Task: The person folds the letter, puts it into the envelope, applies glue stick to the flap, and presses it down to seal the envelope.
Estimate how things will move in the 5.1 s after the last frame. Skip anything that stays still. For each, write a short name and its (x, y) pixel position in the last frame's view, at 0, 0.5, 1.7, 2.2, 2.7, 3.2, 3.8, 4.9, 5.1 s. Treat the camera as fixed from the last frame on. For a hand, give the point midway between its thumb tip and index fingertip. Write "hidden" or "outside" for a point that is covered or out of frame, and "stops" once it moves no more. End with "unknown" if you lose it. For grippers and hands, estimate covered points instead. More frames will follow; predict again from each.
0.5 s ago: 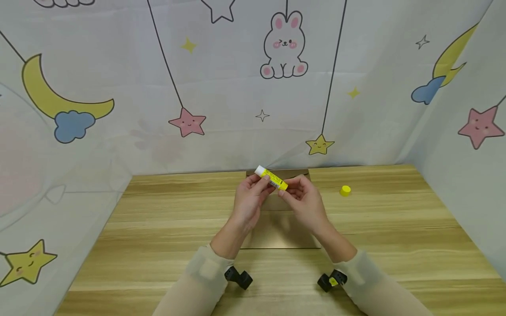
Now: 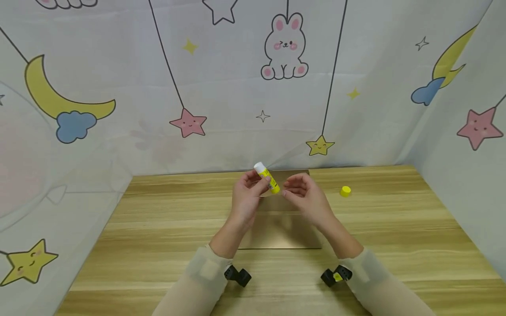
yellow glue stick: (267, 177) (261, 182) (259, 199) (261, 199) (262, 199) (264, 201) stops
yellow glue stick cap: (345, 190) hidden (345, 188) (330, 181) (302, 182) (285, 193) (283, 197) stops
left hand: (263, 174) (258, 179) (257, 199) (258, 199) (260, 199) (262, 201) stops
right hand: (280, 186) (309, 180) (335, 188) (322, 180) (297, 184) (280, 194) (278, 198) stops

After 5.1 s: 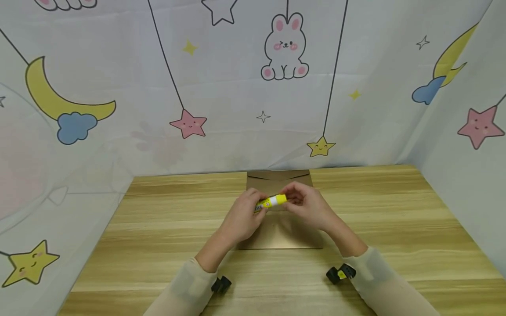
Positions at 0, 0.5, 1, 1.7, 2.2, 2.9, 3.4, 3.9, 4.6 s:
yellow glue stick cap: (281, 198) (279, 200) (279, 199) (279, 201) (278, 201) (278, 201) (278, 202) (273, 190) (256, 182)
left hand: (263, 204) (264, 204) (264, 204) (265, 205) (265, 205) (265, 205) (266, 206) (263, 198) (257, 192)

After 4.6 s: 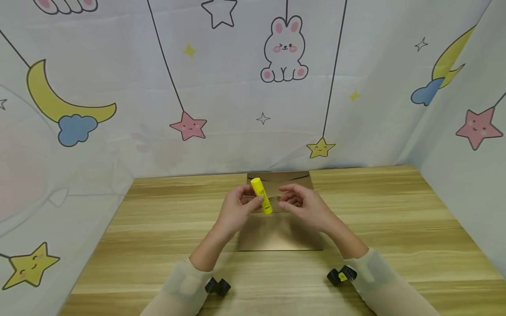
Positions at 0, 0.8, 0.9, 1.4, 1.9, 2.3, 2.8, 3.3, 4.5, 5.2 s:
yellow glue stick: (263, 197) (269, 195) (269, 195) (276, 197) (296, 191) (319, 189) (343, 189) (351, 191) stops
yellow glue stick cap: (256, 183) (256, 186) (256, 187) (263, 188) (284, 183) (307, 180) (332, 181) (340, 185) stops
left hand: (258, 194) (262, 194) (262, 194) (260, 193) (254, 191) (243, 191) (235, 194) stops
right hand: (274, 196) (267, 199) (267, 199) (274, 201) (293, 196) (314, 191) (338, 191) (347, 194) (346, 196) (339, 187)

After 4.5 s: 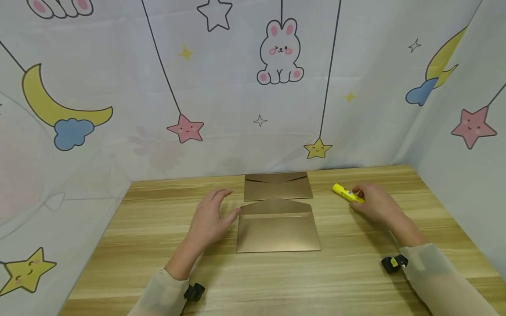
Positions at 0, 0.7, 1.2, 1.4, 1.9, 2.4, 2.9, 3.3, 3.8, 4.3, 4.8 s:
left hand: (232, 200) (233, 199) (242, 201) (246, 204) (245, 205) (246, 212) (245, 219) (251, 224) stops
right hand: (345, 197) (337, 189) (301, 196) (295, 200) (294, 202) (298, 208) (298, 217) (291, 221) (265, 224) (273, 226) (295, 219)

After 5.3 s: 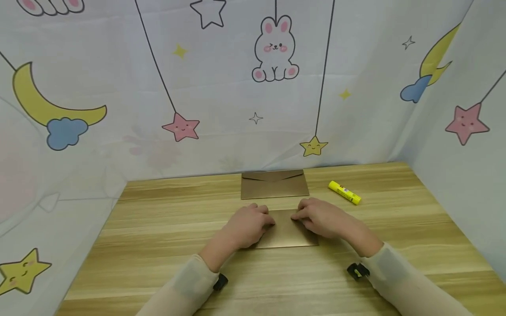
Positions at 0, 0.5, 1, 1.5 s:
left hand: (267, 225) (281, 222) (250, 227) (244, 231)

